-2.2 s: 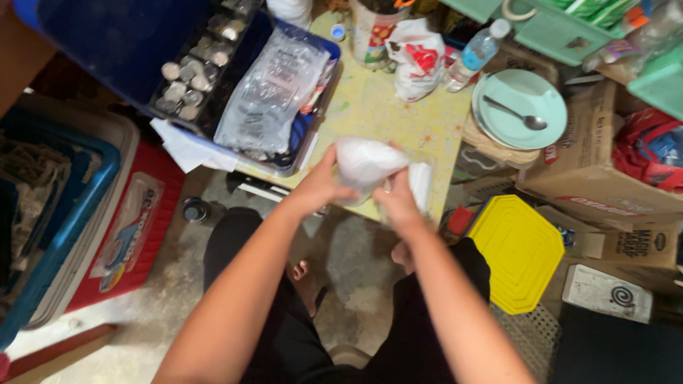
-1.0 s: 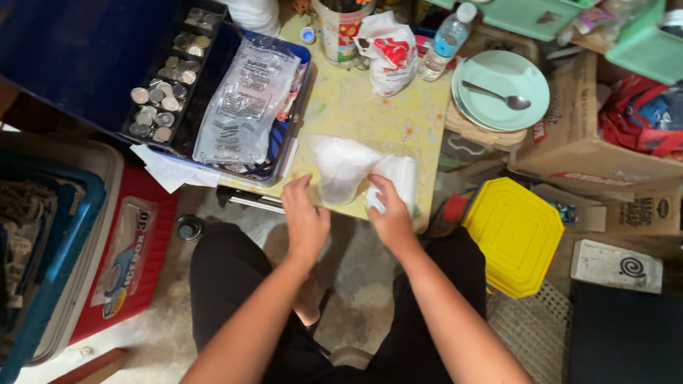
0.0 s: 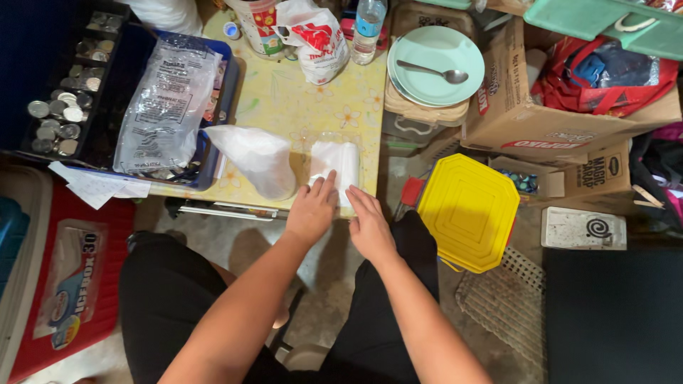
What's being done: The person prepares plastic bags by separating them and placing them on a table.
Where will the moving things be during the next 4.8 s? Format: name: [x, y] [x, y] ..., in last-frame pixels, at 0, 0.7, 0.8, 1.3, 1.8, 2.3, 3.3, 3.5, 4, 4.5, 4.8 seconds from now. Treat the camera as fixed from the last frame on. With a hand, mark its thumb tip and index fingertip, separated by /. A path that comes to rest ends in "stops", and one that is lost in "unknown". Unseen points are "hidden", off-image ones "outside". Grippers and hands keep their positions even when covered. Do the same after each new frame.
translucent plastic bag: hidden hidden hidden hidden [302, 206] [291, 235] [261, 278] [264, 267] [266, 243] [241, 261] [243, 247]
left hand: [330, 205]/[330, 191] [333, 203]/[333, 201] [331, 203]/[331, 201] [323, 213]/[316, 211] [264, 200]/[254, 204] [228, 214]/[221, 197] [252, 241]/[249, 235] [244, 235]/[243, 227] [229, 220]/[232, 223] [195, 230]/[211, 239] [208, 222]/[214, 232]
right hand: [357, 222]/[348, 191] [343, 218]/[345, 190] [340, 213]/[341, 190] [342, 209]/[335, 187] [342, 207]/[333, 191] [336, 224]/[330, 222] [305, 231]/[304, 226] [308, 224]/[310, 218] [304, 220]/[307, 224] [296, 238]/[298, 253] [300, 223]/[295, 233]

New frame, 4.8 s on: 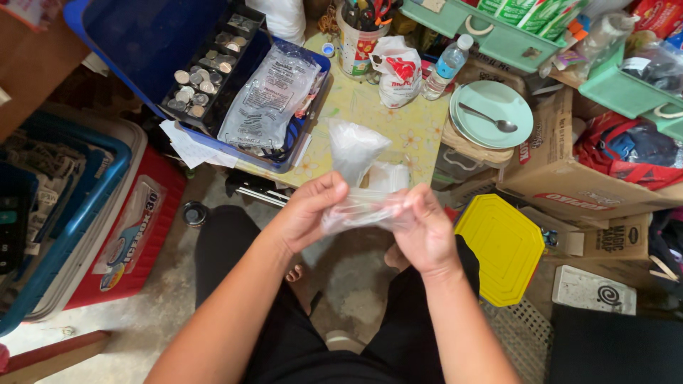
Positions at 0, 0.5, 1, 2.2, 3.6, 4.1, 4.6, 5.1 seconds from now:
translucent plastic bag: [365, 211] [353, 194] [356, 169] [361, 157] [356, 154] [355, 158] [355, 138] [359, 147]
left hand: [342, 185]/[341, 195] [335, 155]/[326, 168] [345, 131]/[343, 134] [330, 159]/[334, 165] [326, 173]/[324, 164] [331, 183]/[324, 168] [346, 162]/[340, 118] [352, 180]/[351, 154]
right hand: [421, 200]/[411, 209] [376, 184]/[375, 200] [397, 139]/[395, 142] [367, 164]/[363, 161] [363, 174]/[363, 167] [353, 179]/[359, 167] [366, 156]/[380, 124] [341, 172]/[347, 156]

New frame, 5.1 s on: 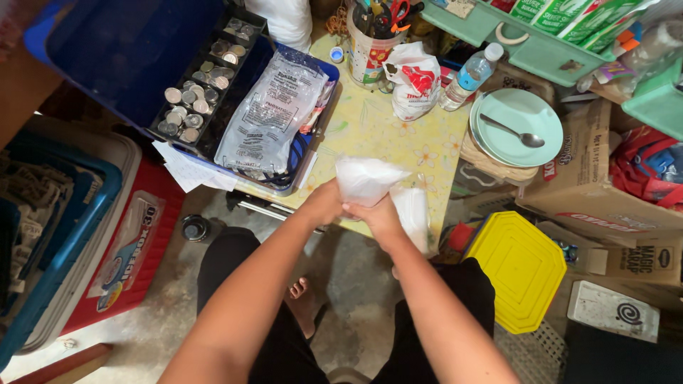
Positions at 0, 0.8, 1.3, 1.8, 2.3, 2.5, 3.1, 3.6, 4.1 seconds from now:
translucent plastic bag: hidden hidden hidden hidden hidden hidden hidden [395, 231] [382, 241]
left hand: [358, 211]/[358, 181] [339, 236]/[331, 212] [416, 266]/[419, 257] [417, 248]/[417, 232] [421, 246]/[419, 239] [420, 248]/[420, 240] [431, 242]/[424, 240] [394, 244]/[383, 244] [413, 300]/[402, 290]
right hand: [346, 206]/[353, 186] [387, 224]/[393, 197] [451, 260]/[453, 244] [447, 277]/[448, 263] [443, 280]/[438, 268] [435, 282]/[432, 261] [411, 259]/[422, 234] [414, 265]/[416, 251] [422, 225]/[416, 223]

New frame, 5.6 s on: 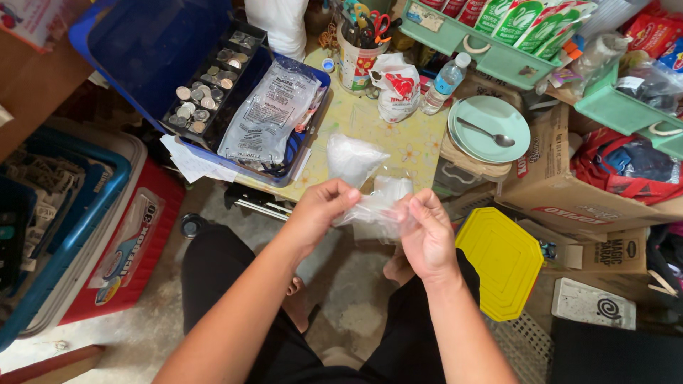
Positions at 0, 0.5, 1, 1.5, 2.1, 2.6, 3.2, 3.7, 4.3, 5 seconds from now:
translucent plastic bag: [369, 215] [360, 206] [352, 212] [353, 175] [347, 176] [354, 178] [354, 176] [352, 170] [348, 175] [346, 176]
left hand: [357, 193]/[356, 201] [341, 172]/[333, 186] [342, 155]/[339, 162] [341, 144]/[339, 145] [335, 142]/[336, 144] [325, 173]/[328, 176] [328, 176]/[325, 182] [319, 183]/[318, 175] [325, 207]/[324, 186] [317, 196]/[313, 190]
right hand: [416, 201]/[417, 210] [403, 190]/[401, 199] [383, 176]/[383, 187] [379, 170]/[374, 177] [380, 155]/[374, 158] [368, 168]/[361, 163] [355, 199]/[358, 188] [363, 184]/[362, 180] [347, 208]/[352, 202] [345, 199]/[353, 189]

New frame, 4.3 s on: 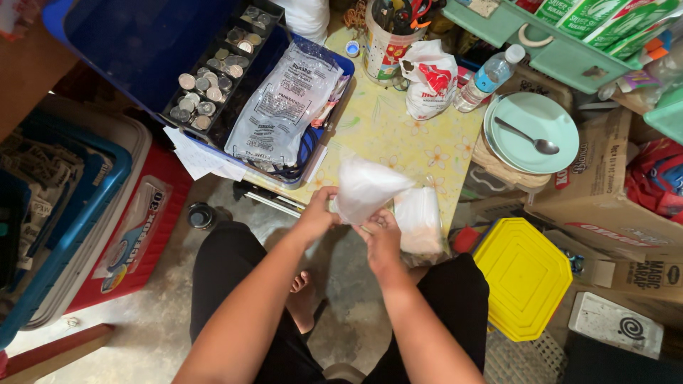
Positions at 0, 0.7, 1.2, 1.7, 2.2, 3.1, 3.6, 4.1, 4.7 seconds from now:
translucent plastic bag: [368, 187] [366, 187] [375, 183] [375, 179] [383, 177] stops
left hand: [340, 219]/[340, 194] [332, 205]/[329, 199] [367, 214]/[369, 177] [357, 214]/[352, 175] [362, 243]/[361, 223] [437, 255]/[437, 241] [443, 250]/[442, 240] [442, 254]/[442, 247] [405, 238]/[389, 238]
right hand: [364, 220]/[371, 214] [363, 209]/[373, 198] [352, 209]/[361, 185] [353, 213]/[366, 190] [414, 234]/[423, 207] [477, 275]/[480, 258] [461, 284]/[454, 270] [431, 275]/[441, 245] [431, 266]/[432, 254]

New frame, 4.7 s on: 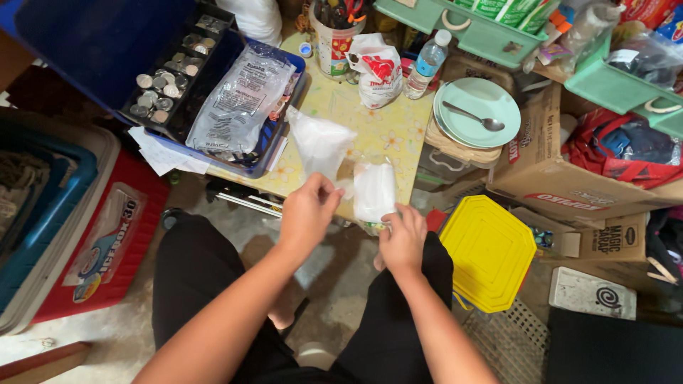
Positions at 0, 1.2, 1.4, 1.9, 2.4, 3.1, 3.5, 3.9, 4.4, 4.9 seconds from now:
translucent plastic bag: [347, 191] [324, 249] [325, 252] [333, 230] [324, 220] [322, 209] [323, 215] [320, 202] [315, 158] [318, 166]
left hand: [342, 191]/[328, 193] [330, 212]/[317, 203] [317, 213]/[305, 204] [314, 207]/[312, 200] [314, 192]/[313, 192] [315, 180]/[309, 187] [304, 173]/[303, 185] [291, 165]/[287, 177] [301, 121]/[299, 112] [302, 120]/[311, 113]
right hand: [385, 230]/[385, 219] [328, 228]/[330, 216] [353, 217]/[360, 209] [362, 201]/[358, 202] [359, 199]/[367, 200] [371, 202]/[376, 208] [360, 196]/[358, 201] [365, 186]/[369, 198] [369, 130]/[368, 133] [359, 134]/[357, 134]

